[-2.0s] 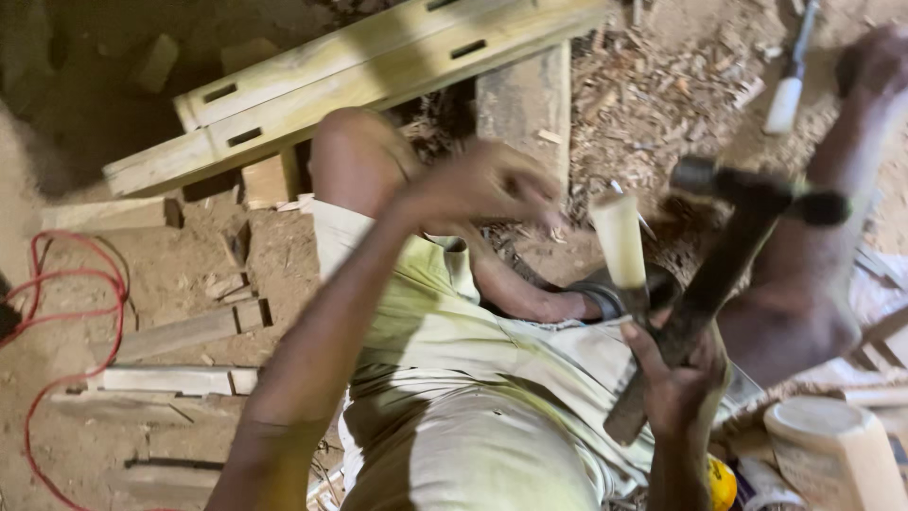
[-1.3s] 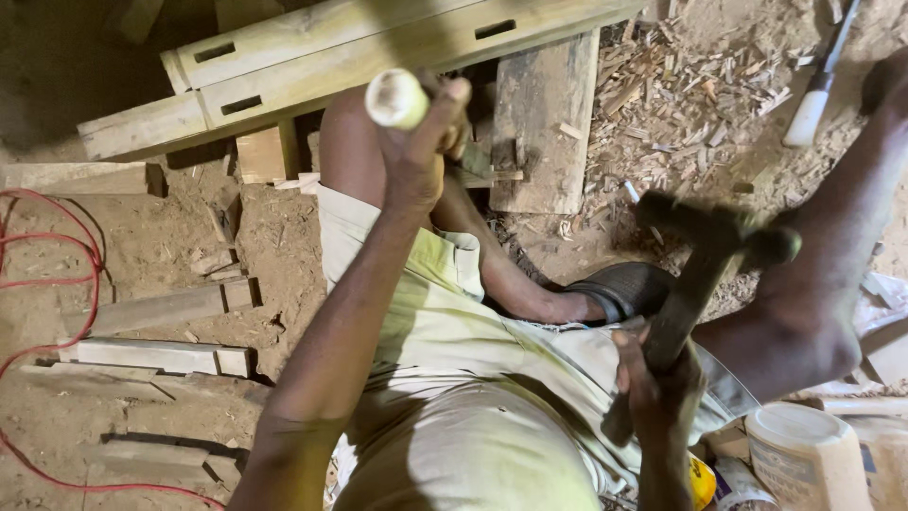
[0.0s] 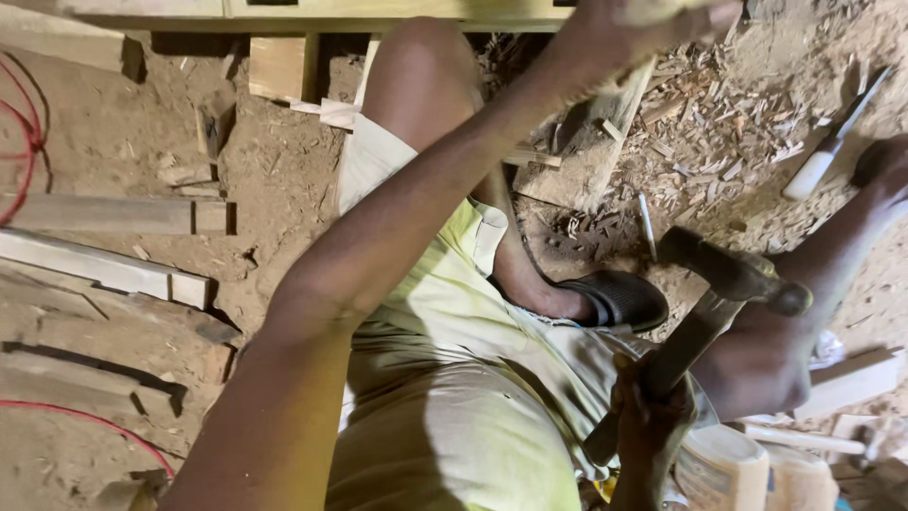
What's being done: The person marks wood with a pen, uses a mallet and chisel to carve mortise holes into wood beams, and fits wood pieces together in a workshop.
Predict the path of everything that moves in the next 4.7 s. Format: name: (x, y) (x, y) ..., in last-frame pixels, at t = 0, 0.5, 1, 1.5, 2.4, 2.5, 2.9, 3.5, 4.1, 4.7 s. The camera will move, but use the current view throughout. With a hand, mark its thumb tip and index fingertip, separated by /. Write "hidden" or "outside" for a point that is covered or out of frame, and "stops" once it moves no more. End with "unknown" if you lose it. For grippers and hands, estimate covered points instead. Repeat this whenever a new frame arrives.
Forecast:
ball-peen hammer: (695, 331) (689, 320) (724, 310) (907, 353) (808, 300) (849, 341) (825, 414) outside (814, 323) (826, 373)
wide chisel with cream handle: (613, 57) (641, 52) (633, 92) (615, 117) (597, 116) (628, 91) (655, 189) (658, 185) (635, 165) (632, 172)
left hand: (705, 41)/outside (722, 49)/outside (700, 107)/(699, 53) (681, 145)/(688, 100) (666, 138)/(675, 89) (698, 107)/(703, 48) (712, 232)/(742, 171) (718, 222)/(734, 169) (711, 176)/(714, 136) (695, 215)/(710, 159)
right hand: (622, 364)/(637, 370) (617, 351)/(633, 360) (652, 340)/(667, 341) (822, 352)/(802, 356) (737, 336)/(702, 352) (762, 371)/(715, 373) (774, 445)/(713, 414) (821, 420)/(757, 416) (768, 352)/(736, 371) (778, 403)/(729, 395)

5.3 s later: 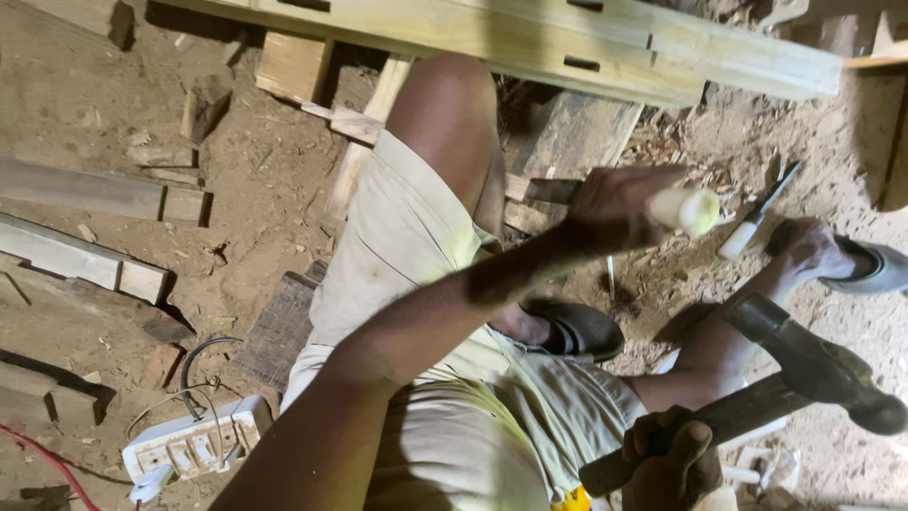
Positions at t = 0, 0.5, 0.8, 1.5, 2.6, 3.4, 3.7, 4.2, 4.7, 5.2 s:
ball-peen hammer: (745, 407) (794, 396) (798, 394) (857, 452) (756, 430) (737, 368) (802, 415) (740, 363) (761, 382) (692, 379)
wide chisel with cream handle: (624, 202) (574, 161) (621, 149) (579, 191) (626, 238) (612, 232) (633, 230) (607, 232) (624, 227) (647, 176)
left hand: (679, 209)/(687, 179) (618, 197)/(611, 154) (666, 181)/(667, 160) (625, 221)/(635, 191) (662, 280)/(685, 236) (669, 279)/(686, 230) (663, 277)/(684, 223) (659, 269)/(676, 218) (670, 262)/(683, 220) (681, 214)/(707, 180)
right hand: (709, 437)/(665, 424) (737, 434)/(690, 403) (734, 429)/(679, 406) (793, 401)/(773, 390) (712, 446)/(669, 437) (707, 407)/(671, 413) (736, 425)/(695, 425) (709, 403)/(683, 412) (710, 400)/(673, 413) (654, 398)/(627, 413)

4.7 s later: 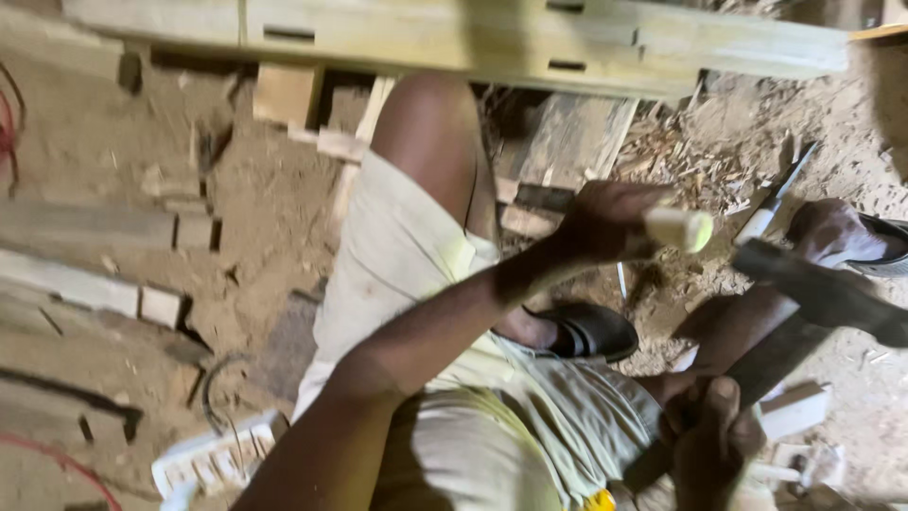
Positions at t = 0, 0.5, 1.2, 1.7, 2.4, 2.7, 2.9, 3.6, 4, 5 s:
ball-peen hammer: (766, 359) (695, 363) (699, 372) (802, 369) (634, 350) (622, 364) (692, 426) (692, 426) (692, 426) (595, 335)
wide chisel with cream handle: (617, 214) (632, 161) (587, 142) (575, 171) (200, 32) (196, 189) (240, 204) (262, 189) (248, 201) (325, 95)
short wood rail with tenon: (343, 146) (343, 146) (343, 146) (343, 146) (343, 146) (343, 146) (343, 146) (503, 211) (508, 218) (345, 171)
left hand: (669, 246)/(676, 201) (671, 195)/(694, 158) (635, 170)/(625, 117) (616, 194)/(624, 176) outside (252, 143)/(207, 152) (286, 152)/(264, 174) (299, 171)/(291, 160) (289, 170)/(266, 167) (510, 180)/(503, 114)
right hand: (721, 383)/(685, 400) (665, 386)/(639, 405) (663, 395)/(634, 402) (700, 380)/(680, 386) (585, 342)/(591, 355) (569, 324)/(582, 326) (559, 259)/(571, 235) (526, 237)/(530, 225) (527, 236)/(535, 227) (560, 343)/(571, 356)

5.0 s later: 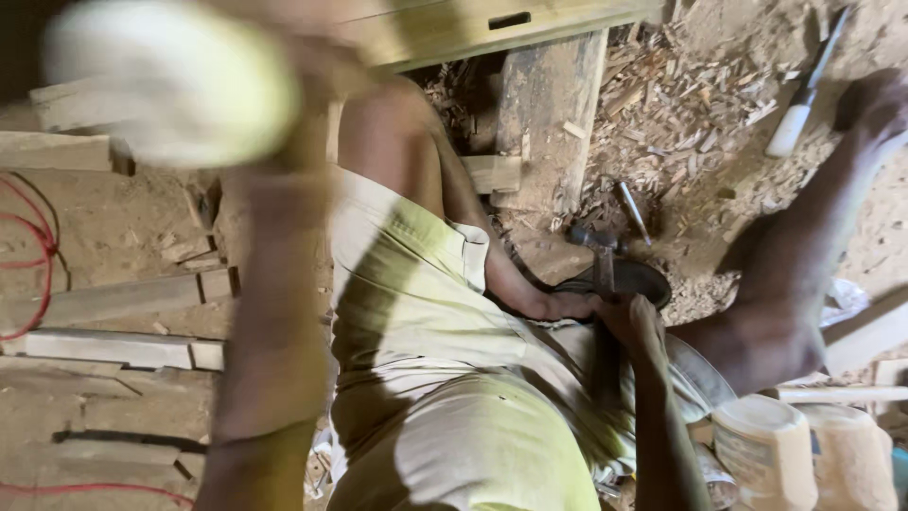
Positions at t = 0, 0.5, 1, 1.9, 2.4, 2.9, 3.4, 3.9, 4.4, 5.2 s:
ball-peen hammer: (604, 284) (678, 340) (682, 339) (683, 332) (680, 331) (686, 411) (704, 347) (694, 366) (723, 401) (681, 450)
wide chisel with cream handle: (241, 106) (574, 266) (573, 266) (558, 257) (560, 256) (570, 238) (565, 229) (570, 233) (570, 257) (585, 237)
left hand: (446, 144)/(425, 79) (610, 315)/(639, 261) (602, 316)/(620, 280) (611, 282)/(589, 277) (604, 298)/(598, 265) (607, 281)/(614, 243) (616, 258)/(611, 230) (618, 268)/(614, 238) (618, 296)/(611, 278) (630, 272)/(622, 239)
right hand: (590, 298)/(606, 310) (655, 383)/(652, 393) (663, 383)/(661, 408) (671, 370)/(668, 397) (669, 374)/(658, 403) (700, 397)/(680, 415) (683, 400)/(668, 413) (676, 405)/(666, 414) (668, 433)/(661, 441) (692, 421)/(682, 427)

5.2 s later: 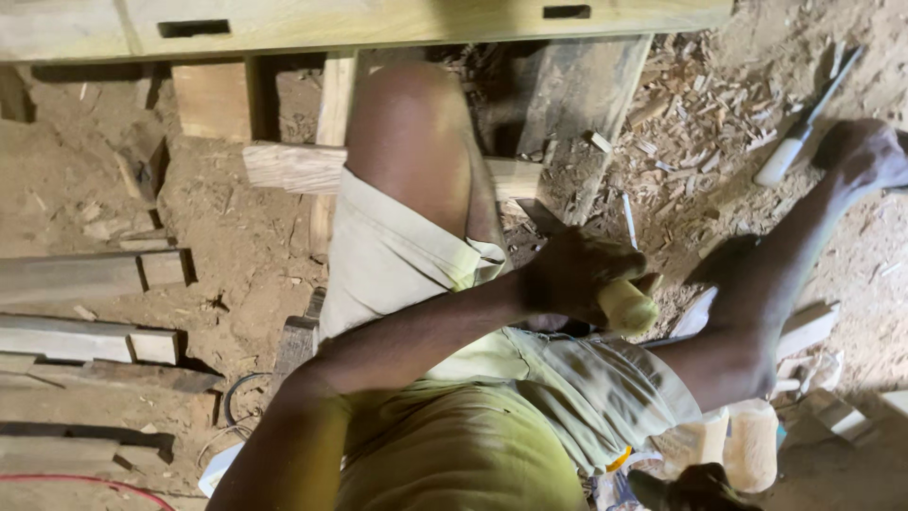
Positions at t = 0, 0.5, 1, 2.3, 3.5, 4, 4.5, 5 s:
ball-peen hammer: (667, 494) (666, 476) (705, 429) (691, 427) (754, 475) (705, 432) (731, 463) (732, 466)
wide chisel with cream handle: (590, 270) (587, 263) (576, 286) (573, 282) (584, 270) (592, 268) (584, 280) (581, 276)
left hand: (635, 314)/(632, 279) (626, 309)/(631, 273) (626, 336)/(620, 316) (627, 333)/(619, 309) (631, 317)/(628, 284) (636, 313)/(646, 285) (632, 328)/(637, 299) (635, 320)/(634, 294)
right hand: (662, 447)/(650, 451) (657, 439)/(651, 439) (648, 455)/(639, 457) (645, 458)/(632, 458) (643, 444)/(631, 451) (649, 455)/(639, 457) (655, 457)/(640, 466) (709, 399)/(690, 403)

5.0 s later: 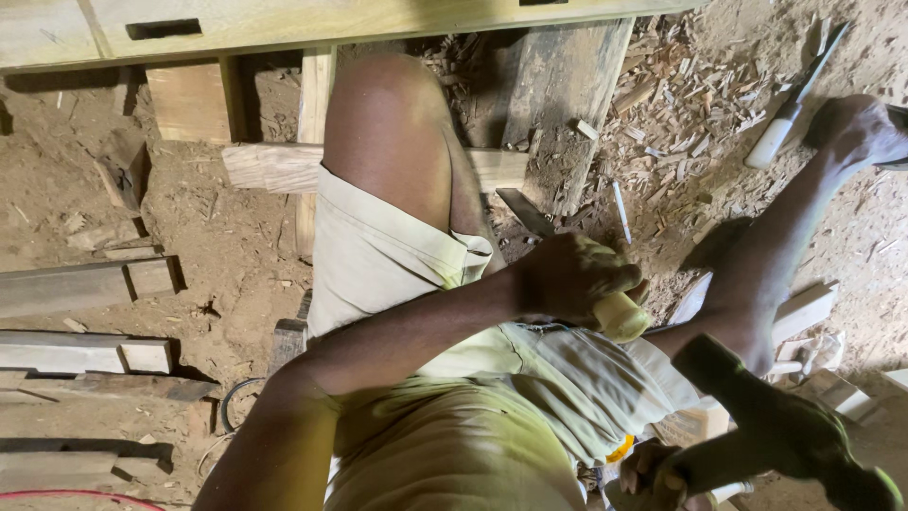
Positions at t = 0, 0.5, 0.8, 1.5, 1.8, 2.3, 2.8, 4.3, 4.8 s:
ball-peen hammer: (731, 457) (704, 445) (707, 437) (678, 416) (679, 434) (706, 471) (715, 454) (754, 296) (721, 234)
wide chisel with cream handle: (576, 271) (569, 257) (569, 254) (564, 277) (568, 280) (574, 277) (576, 257) (668, 281) (679, 238)
left hand: (631, 314)/(629, 288) (622, 298)/(616, 274) (614, 294)/(618, 264) (598, 326)/(614, 302) (607, 328)/(622, 305) (617, 320)/(619, 299) (618, 295)/(617, 273) (698, 305)/(704, 231) (664, 252)/(665, 181)
right hand: (706, 390)/(688, 396) (683, 389)/(667, 394) (671, 405)/(656, 409) (635, 436)/(620, 441) (639, 452)/(635, 434) (641, 464)/(630, 475) (628, 439)/(621, 443) (658, 304)/(681, 302) (663, 260)/(681, 255)

